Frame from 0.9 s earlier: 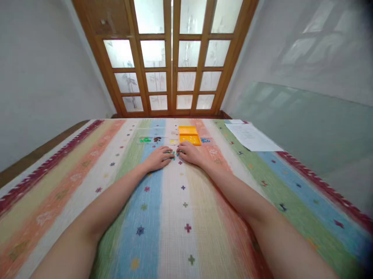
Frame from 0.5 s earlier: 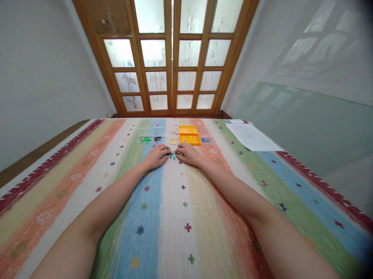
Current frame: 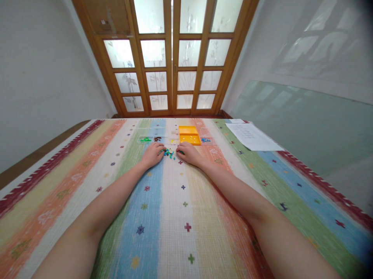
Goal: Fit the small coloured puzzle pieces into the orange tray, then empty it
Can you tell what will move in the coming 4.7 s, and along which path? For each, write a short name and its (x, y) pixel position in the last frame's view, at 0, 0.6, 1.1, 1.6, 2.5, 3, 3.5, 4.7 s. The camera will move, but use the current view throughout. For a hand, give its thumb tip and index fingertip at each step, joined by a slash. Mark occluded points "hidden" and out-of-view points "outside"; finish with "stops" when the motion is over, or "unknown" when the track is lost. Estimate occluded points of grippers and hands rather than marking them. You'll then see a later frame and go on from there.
small white bead: (177, 151) (191, 139) (190, 139) hidden hidden hidden hidden hidden
small green bead: hidden hidden hidden (161, 149) (145, 139) (141, 139) (141, 140) hidden
left hand: (164, 152)/(167, 150) (157, 148)/(160, 148) (160, 152)/(164, 151) (160, 152)/(161, 152) (146, 139)/(146, 137) (141, 139)/(141, 136) (140, 139)/(141, 137) (141, 146)/(141, 146)
right hand: (177, 153)/(176, 153) (193, 141)/(190, 139) (192, 141)/(188, 139) (189, 143)/(186, 142) (188, 144)/(184, 143) (187, 145)/(184, 144) stops

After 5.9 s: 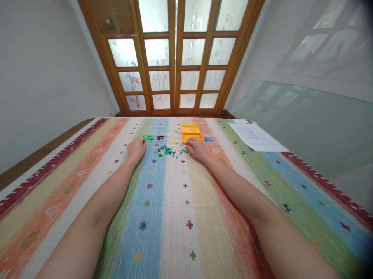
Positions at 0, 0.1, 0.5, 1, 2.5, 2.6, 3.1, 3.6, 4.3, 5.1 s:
small blue bead: hidden hidden hidden (182, 150) (207, 135) (207, 135) (207, 136) hidden hidden hidden
left hand: (144, 143)/(146, 144) (145, 142)/(147, 143) (145, 139)/(146, 137) (147, 141)/(146, 133) (159, 148)/(162, 147) stops
right hand: (187, 146)/(185, 146) (187, 146)/(184, 147) (181, 154)/(179, 155) (182, 153)/(181, 153) (208, 136)/(208, 136) (208, 137)/(208, 136) (208, 136)/(208, 136) (205, 137)/(203, 136) (197, 139)/(195, 139) (197, 140)/(194, 140)

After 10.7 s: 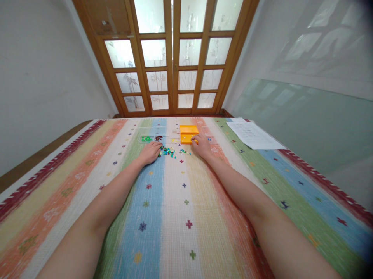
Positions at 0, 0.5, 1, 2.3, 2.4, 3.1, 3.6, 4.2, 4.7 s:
small dark red bead: hidden hidden (168, 146) (166, 136) (159, 133) hidden hidden hidden hidden
small pale bead: hidden hidden hidden hidden hidden hidden (163, 150) (182, 135) (177, 139)
left hand: (161, 150)/(163, 146) (160, 148)/(163, 146) (168, 149)/(171, 147) (167, 138)/(167, 138) (161, 134)/(162, 135) (157, 147)/(160, 148) (158, 150)/(160, 150) (158, 151)/(160, 150) (160, 153)/(161, 151)
right hand: (194, 141)/(191, 141) (194, 141)/(191, 142) (193, 141)/(190, 141) (193, 141)/(190, 142) (193, 141)/(190, 142) (171, 154)/(169, 152) (163, 152)/(163, 153) (183, 136)/(181, 137) (179, 141)/(177, 141)

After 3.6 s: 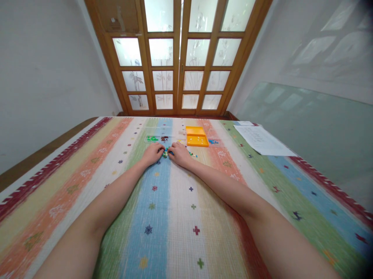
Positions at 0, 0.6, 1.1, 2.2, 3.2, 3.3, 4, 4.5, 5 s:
small pale bead: (168, 151) (189, 136) (184, 141) hidden hidden hidden hidden hidden hidden
small white bead: hidden hidden hidden hidden (170, 150) (171, 149) (197, 136) hidden hidden
left hand: (163, 150)/(165, 151) (164, 152)/(166, 151) (165, 154)/(166, 152) (165, 153)/(168, 153) (166, 152)/(168, 153) (167, 153)/(169, 153) (170, 157)/(174, 156) (171, 158)/(176, 154) (171, 159)/(176, 153)
right hand: (169, 153)/(168, 154) (189, 138)/(187, 139) (185, 143)/(183, 142) (171, 157)/(169, 156) (171, 157)/(170, 158) (172, 154)/(171, 155) (198, 137)/(196, 137) (190, 140)/(188, 140) (176, 154)/(174, 154)

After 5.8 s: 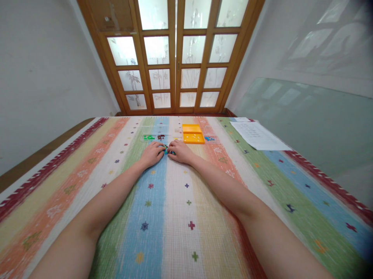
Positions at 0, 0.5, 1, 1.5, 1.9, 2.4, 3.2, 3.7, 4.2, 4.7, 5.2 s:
small yellow bead: hidden (168, 150) (173, 146) (187, 133) (189, 133) (187, 134) (180, 138) (176, 141) hidden hidden hidden
small pale bead: hidden hidden hidden hidden hidden hidden hidden hidden hidden (168, 150) (181, 138)
left hand: (164, 152)/(167, 151) (163, 152)/(167, 151) (164, 153)/(168, 151) (164, 152)/(167, 148) (164, 152)/(167, 148) (165, 152)/(167, 147) (165, 153)/(168, 148) (166, 154)/(171, 150) (161, 150)/(164, 149) (158, 148)/(162, 148) (158, 149)/(158, 151)
right hand: (169, 155)/(168, 154) (169, 155)/(168, 155) (174, 148)/(173, 148) (188, 137)/(186, 135) (190, 137)/(187, 133) (189, 137)/(187, 136) (181, 140)/(180, 141) (177, 144)/(175, 145) (169, 152)/(168, 152) (169, 154)/(168, 154) (181, 141)/(180, 141)

